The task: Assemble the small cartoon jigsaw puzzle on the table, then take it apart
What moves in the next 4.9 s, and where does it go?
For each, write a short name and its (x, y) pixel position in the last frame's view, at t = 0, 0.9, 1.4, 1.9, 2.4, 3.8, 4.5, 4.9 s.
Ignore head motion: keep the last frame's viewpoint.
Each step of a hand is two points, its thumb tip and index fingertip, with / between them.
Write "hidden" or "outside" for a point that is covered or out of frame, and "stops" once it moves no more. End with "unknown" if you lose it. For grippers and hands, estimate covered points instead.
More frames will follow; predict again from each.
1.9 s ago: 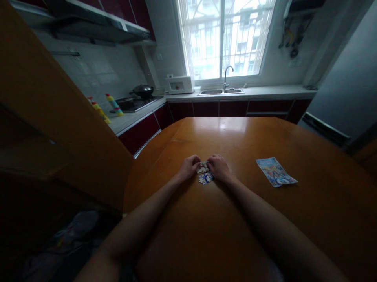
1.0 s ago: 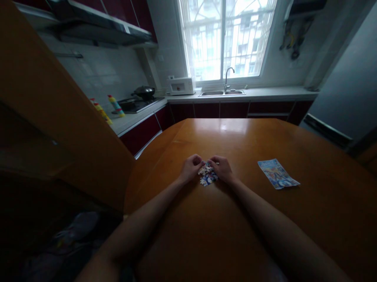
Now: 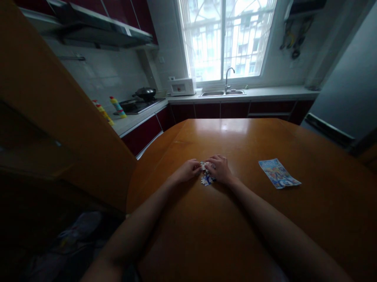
pile of small jigsaw puzzle pieces: (207, 175) (210, 173) (207, 174) (211, 173) (208, 174) (213, 172) stops
left hand: (203, 169)/(200, 172) (205, 169)/(206, 168) (202, 163)/(201, 164) (199, 161)/(197, 162) (208, 162)/(206, 162) (205, 163)/(207, 162) (203, 161)/(206, 158) (205, 167)/(208, 166)
right hand: (206, 165)/(205, 163) (219, 161)/(214, 161) (210, 166)/(209, 169) (224, 158)/(219, 154) (207, 164)/(206, 164) (224, 159)/(222, 157) (216, 158)/(214, 159) (217, 163)/(215, 164)

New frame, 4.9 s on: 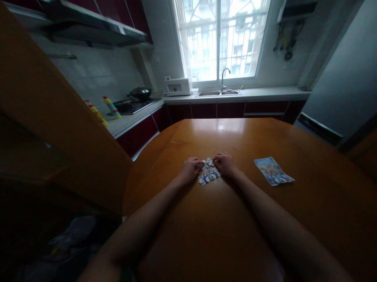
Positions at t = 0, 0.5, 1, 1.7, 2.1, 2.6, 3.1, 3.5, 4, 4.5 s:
left hand: (202, 167)/(205, 165) (196, 162)/(201, 162) (202, 166)/(206, 166) (206, 170)/(210, 164) (201, 166)/(204, 165) (197, 163)/(202, 160) (197, 164)/(199, 163) (191, 173)/(193, 168) (192, 175)/(192, 169) (193, 160)/(195, 159)
right hand: (214, 163)/(212, 163) (221, 157)/(218, 154) (219, 159)/(219, 160) (220, 162)/(218, 161) (220, 159)/(217, 161) (212, 165)/(208, 166) (209, 178)/(206, 166) (210, 182)/(208, 174) (211, 181)/(209, 172) (209, 172)/(210, 173)

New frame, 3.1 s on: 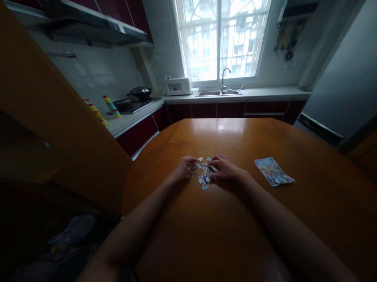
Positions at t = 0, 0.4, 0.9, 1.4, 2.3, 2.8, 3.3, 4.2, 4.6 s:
left hand: (197, 164)/(200, 163) (191, 173)/(193, 168) (192, 175)/(192, 169) (194, 160)/(196, 159) (207, 164)/(207, 163) (205, 163)/(205, 163) (207, 166)/(207, 163) (205, 162)/(205, 159) (206, 163)/(204, 163)
right hand: (209, 178)/(207, 166) (210, 182)/(209, 174) (211, 181)/(210, 172) (209, 172)/(210, 173) (208, 164)/(207, 169) stops

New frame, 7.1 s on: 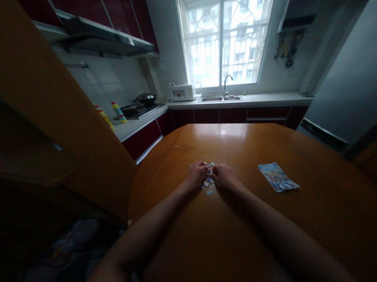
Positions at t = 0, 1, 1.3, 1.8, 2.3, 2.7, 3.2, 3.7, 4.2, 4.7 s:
pile of small jigsaw puzzle pieces: (209, 177) (209, 177) (203, 177) (198, 181) (196, 174) (193, 168) (190, 169) (187, 170) (184, 171) (184, 171)
cartoon picture sheet: (278, 177) (278, 177) (278, 177) (278, 177) (269, 171) (274, 176) (275, 176) (245, 165) (196, 166) (168, 167)
left hand: (208, 171)/(210, 172) (204, 167)/(205, 160) (195, 162)/(197, 158) (208, 164)/(211, 167) (215, 187)/(221, 179) (200, 173)/(204, 167) (201, 173)/(205, 166) (196, 167)/(198, 163) (179, 160)/(179, 159) (169, 162)/(165, 157)
right hand: (212, 175)/(212, 175) (218, 167)/(216, 164) (215, 168)/(211, 163) (193, 193)/(199, 176) (266, 168)/(267, 162) (279, 174)/(289, 174) (274, 179)/(280, 180) (241, 164)/(241, 166) (198, 166)/(199, 163) (219, 166)/(216, 163)

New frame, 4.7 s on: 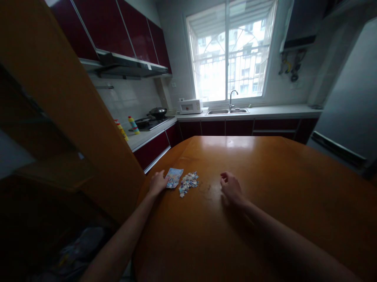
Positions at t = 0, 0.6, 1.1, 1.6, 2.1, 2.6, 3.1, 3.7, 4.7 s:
pile of small jigsaw puzzle pieces: (188, 183) (188, 183) (188, 183) (188, 183) (188, 183) (188, 183) (187, 180) (230, 196) (254, 213)
cartoon picture sheet: (173, 178) (173, 177) (173, 177) (174, 177) (231, 171) (301, 182) (318, 189) (324, 190) (324, 190)
left hand: (174, 173)/(171, 168) (240, 195)/(237, 182) (237, 193)/(234, 180) (174, 187)/(175, 177) (224, 185)/(231, 179) (237, 188)/(239, 180) (183, 173)/(182, 170) (236, 190)/(236, 185) (247, 211)/(253, 206)
right hand: (222, 179)/(220, 176) (253, 193)/(254, 180) (251, 194)/(253, 183) (252, 195)/(252, 183) (253, 190)/(243, 177) (312, 174)/(304, 181) (328, 175)/(323, 180) (271, 184)/(268, 188) (270, 203)/(268, 206)

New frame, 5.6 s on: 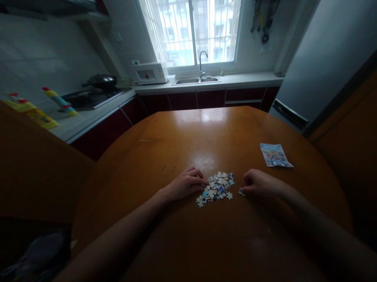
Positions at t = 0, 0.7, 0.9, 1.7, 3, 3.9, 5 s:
left hand: (204, 189)/(209, 186) (202, 182)/(203, 187) (202, 183)/(205, 187) (207, 187)/(210, 184) (201, 191)/(198, 193) (202, 188)/(199, 189) (198, 199)/(200, 202)
right hand: (243, 190)/(249, 192) (238, 194)/(244, 193) (238, 194)/(239, 194) (244, 182)/(243, 182) (227, 193)/(226, 198) (223, 197)/(225, 204) (216, 211)/(219, 217)

